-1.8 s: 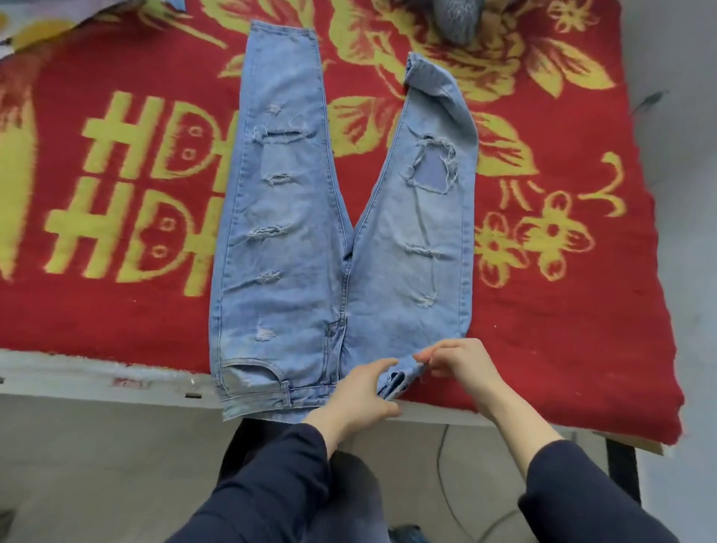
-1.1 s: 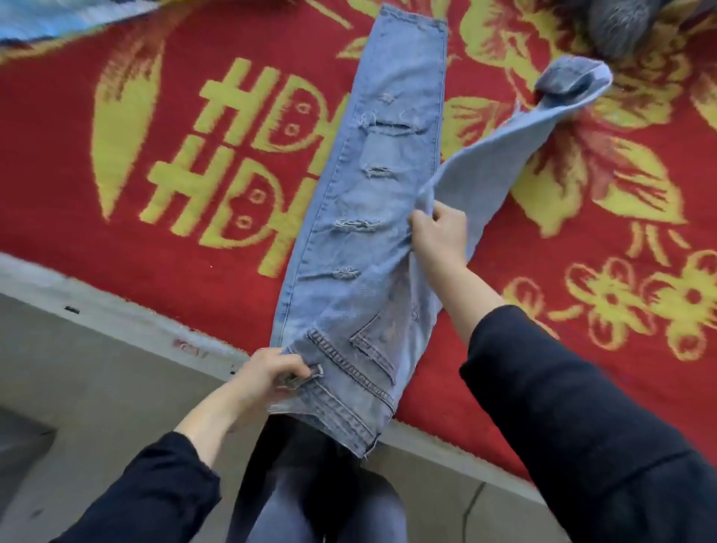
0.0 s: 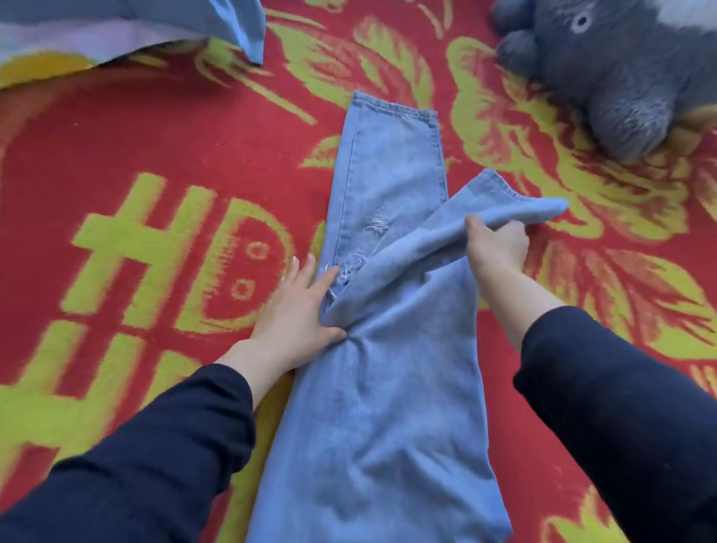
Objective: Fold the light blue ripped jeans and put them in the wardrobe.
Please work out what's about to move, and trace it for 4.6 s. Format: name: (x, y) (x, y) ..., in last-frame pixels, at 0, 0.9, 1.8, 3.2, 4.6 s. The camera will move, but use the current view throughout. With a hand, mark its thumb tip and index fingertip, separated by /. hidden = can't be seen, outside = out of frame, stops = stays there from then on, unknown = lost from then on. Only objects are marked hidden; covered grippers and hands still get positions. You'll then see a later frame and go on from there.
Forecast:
light blue ripped jeans: (398, 336) (389, 279) (385, 419) (424, 441) (401, 302)
left hand: (346, 330)/(335, 255) (357, 280)/(335, 266) (321, 477)/(300, 435) (331, 367)/(345, 369) (368, 442)/(375, 394)
right hand: (474, 218)/(498, 225) (359, 119)/(357, 138) (437, 513)/(484, 445) (502, 400)/(500, 403) (442, 433)/(422, 398)

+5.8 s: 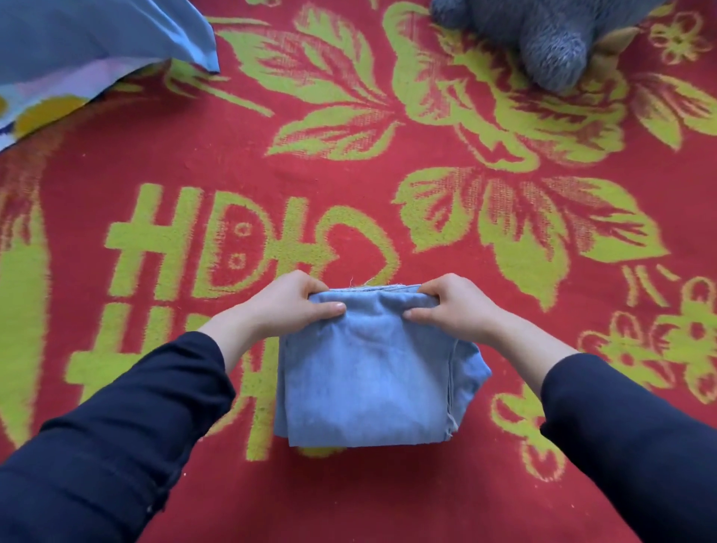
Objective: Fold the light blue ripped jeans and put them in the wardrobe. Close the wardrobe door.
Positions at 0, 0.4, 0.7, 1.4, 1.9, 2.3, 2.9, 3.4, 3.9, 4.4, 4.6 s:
light blue ripped jeans: (373, 367) (367, 368) (367, 399) outside hidden outside outside outside hidden hidden hidden
left hand: (345, 304)/(330, 320) (344, 320)/(321, 280) (324, 371)/(333, 333) outside unknown
right hand: (405, 313)/(437, 314) (388, 324)/(401, 280) (402, 362)/(398, 321) outside unknown

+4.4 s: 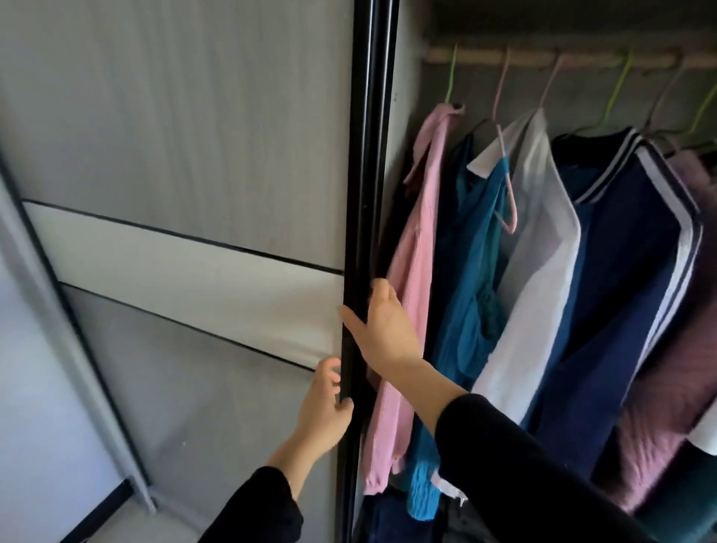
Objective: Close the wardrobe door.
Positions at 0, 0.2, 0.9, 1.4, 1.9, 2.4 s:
grey sliding wardrobe door with white stripe: (196, 280) (199, 283) (247, 292) (360, 323) (481, 354) (557, 379)
left hand: (346, 400)/(343, 363) (345, 401)/(344, 363) (428, 421)/(423, 396) (563, 410)/(571, 357) outside outside
right hand: (343, 304)/(367, 289) (345, 292)/(367, 281) (427, 297)/(454, 299) (670, 353)/(705, 347) outside outside

